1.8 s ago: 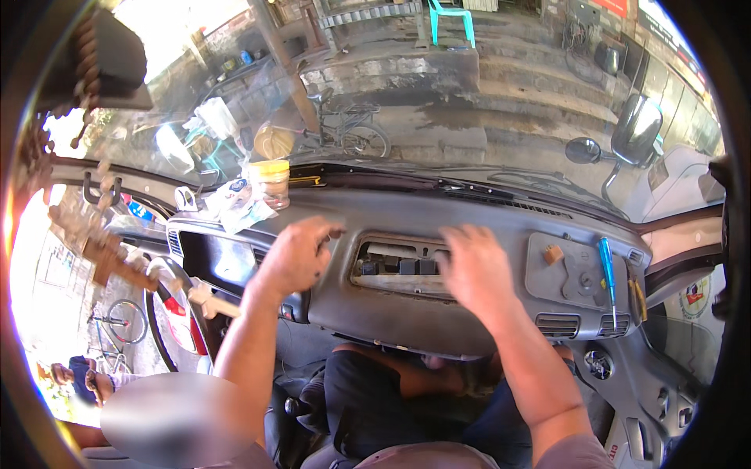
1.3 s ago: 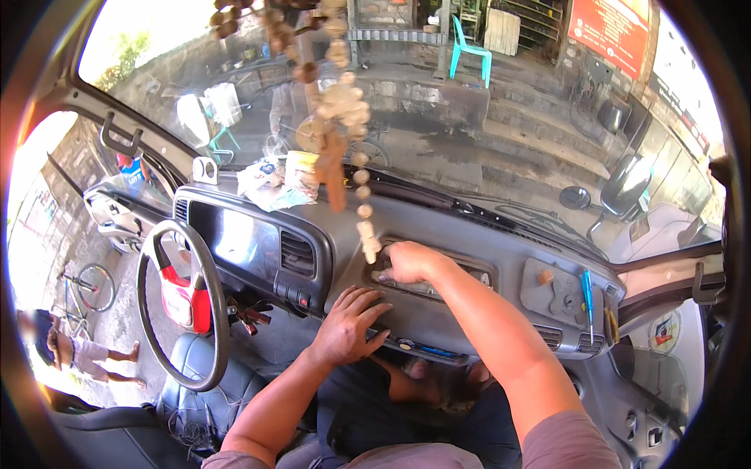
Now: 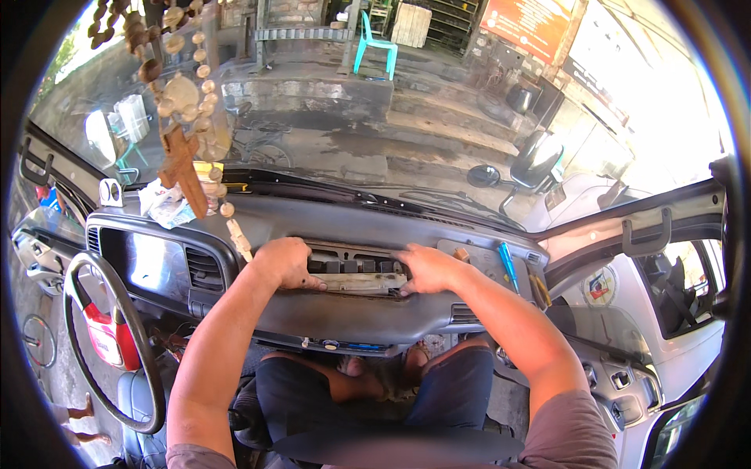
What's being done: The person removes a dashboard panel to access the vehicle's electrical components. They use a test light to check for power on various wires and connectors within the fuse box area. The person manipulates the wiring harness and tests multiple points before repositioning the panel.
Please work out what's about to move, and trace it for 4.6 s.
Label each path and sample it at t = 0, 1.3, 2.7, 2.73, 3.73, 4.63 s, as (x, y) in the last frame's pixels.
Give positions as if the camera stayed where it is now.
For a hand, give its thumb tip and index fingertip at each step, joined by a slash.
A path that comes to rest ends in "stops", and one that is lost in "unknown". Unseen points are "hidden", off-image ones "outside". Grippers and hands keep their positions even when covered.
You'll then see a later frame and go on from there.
white relay block with black relays: (359, 277) (353, 282) (333, 279) (332, 278) (339, 281) (344, 282)
left hand: (322, 288)/(298, 265) (319, 294)/(299, 274) (291, 285)/(295, 268) (292, 285)/(295, 267) (282, 268)/(279, 243) (296, 325)/(290, 304)
right hand: (403, 294)/(401, 264) (401, 292)/(395, 262) (361, 285)/(386, 269) (361, 285)/(386, 269) (310, 289)/(307, 271) (298, 286)/(298, 272)

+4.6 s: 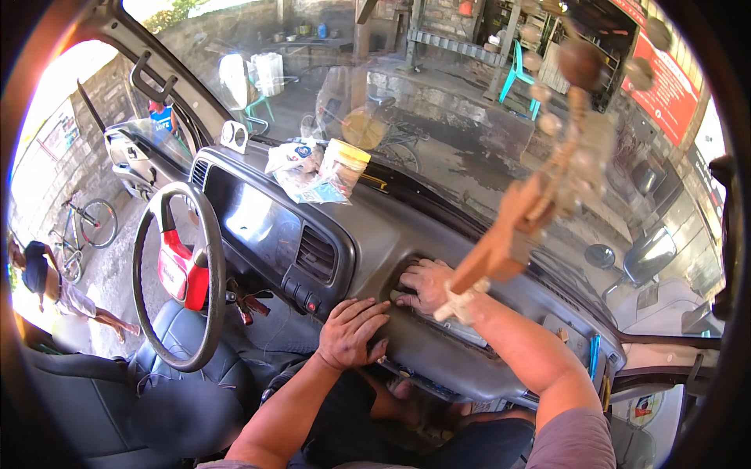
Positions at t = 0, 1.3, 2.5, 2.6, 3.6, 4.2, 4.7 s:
white relay block with black relays: (446, 317) (461, 308) (450, 314) (449, 312) (455, 308) (448, 312) (456, 315)
left hand: (381, 338)/(386, 318) (373, 316)/(370, 318) (468, 338)/(481, 304) (473, 342)/(483, 308) (473, 337)/(475, 307) (468, 342)/(477, 315) (470, 346)/(479, 320)
right hand: (399, 302)/(405, 287) (404, 291)/(415, 280) (501, 353)/(509, 334) (496, 352)/(504, 335) (493, 337)/(494, 330) (486, 330)/(494, 323) (480, 337)/(496, 313)

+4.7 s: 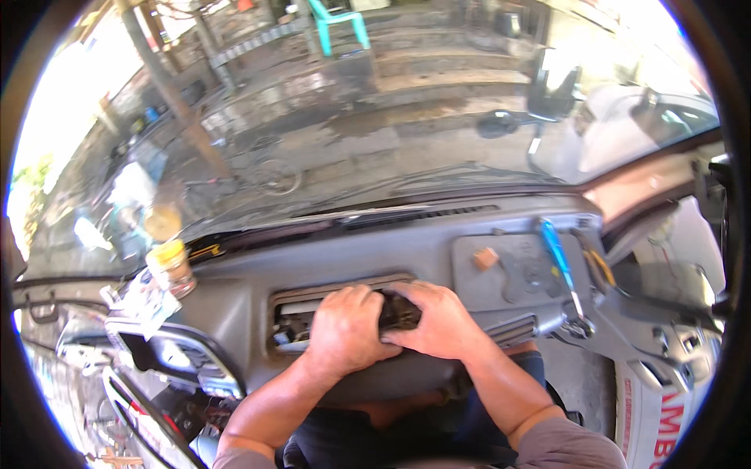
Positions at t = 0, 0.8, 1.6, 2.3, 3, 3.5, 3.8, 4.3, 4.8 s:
white relay block with black relays: (346, 325) (332, 331) (325, 332) (338, 338) (347, 332) (348, 334) (347, 332) (349, 340) (345, 343)
left hand: (390, 338)/(376, 311) (263, 337)/(275, 328) (255, 330)/(264, 331) (265, 335)/(275, 336) (273, 342)/(273, 340) (273, 338)/(272, 336) (269, 333)/(270, 333) (273, 334)/(276, 333) (285, 337)/(285, 334)
right hand: (387, 329)/(388, 292) (379, 332)/(391, 306) (377, 331)/(387, 299) (385, 342)/(397, 304) (417, 334)/(409, 296) (418, 339)/(407, 299) (434, 325)/(416, 297) (424, 342)/(440, 320) (410, 344)/(433, 330)

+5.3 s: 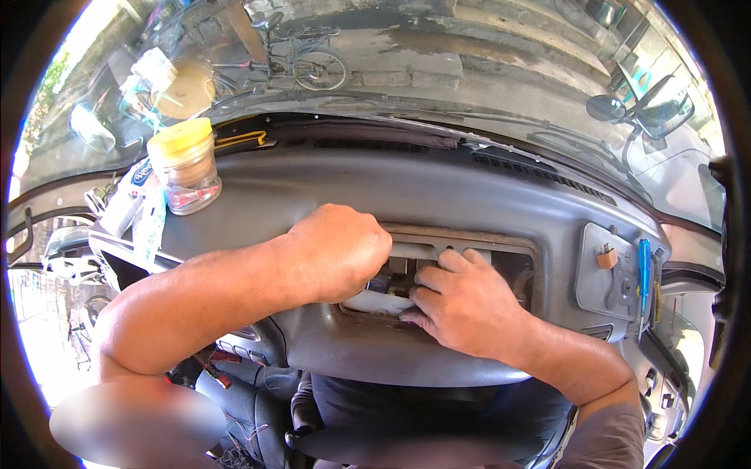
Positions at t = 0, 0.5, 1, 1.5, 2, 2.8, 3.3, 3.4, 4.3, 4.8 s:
white relay block with black relays: (405, 299) (415, 297) (421, 293) (418, 279) (421, 283) (431, 277) (425, 274) (425, 270) (441, 283) (438, 278)
left hand: (349, 267)/(352, 263) (347, 255)/(355, 253) (350, 255)/(357, 249) (345, 226)/(353, 217) (379, 288)/(346, 220) (369, 297)/(339, 223) (370, 289)/(338, 213) (372, 286)/(330, 212) (387, 307)/(451, 246) (444, 313)/(432, 250)
right hand: (412, 320)/(427, 304) (436, 310)/(436, 258) (484, 309)/(498, 291) (478, 298)/(478, 266) (487, 305)/(479, 260) (511, 281)/(503, 277) (513, 274)/(504, 270) (511, 273)/(504, 271) (477, 277)/(466, 253) (485, 295)/(485, 269)

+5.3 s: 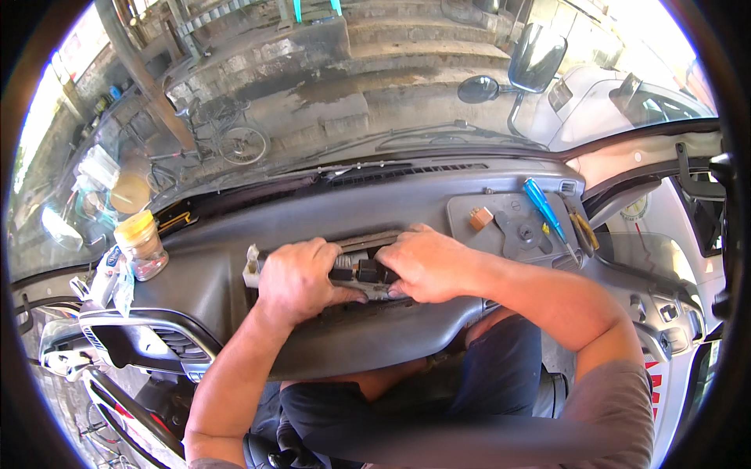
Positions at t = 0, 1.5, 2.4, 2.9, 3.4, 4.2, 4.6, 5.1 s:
white relay block with black relays: (336, 276) (324, 275) (330, 276) (330, 304) (320, 321) (321, 323) stops
gray glove box lid: hidden (486, 305) (502, 333) stops
left hand: (357, 298)/(333, 255) (357, 265)/(307, 252) (364, 274)/(315, 253) (339, 324)/(322, 288) (292, 351)/(250, 299) (298, 346)/(275, 327) stops
right hand: (394, 291)/(392, 270) (526, 296)/(490, 300) (441, 340)/(451, 312) (447, 342)/(452, 311) (384, 311)/(376, 285) (389, 310)/(380, 289) stops

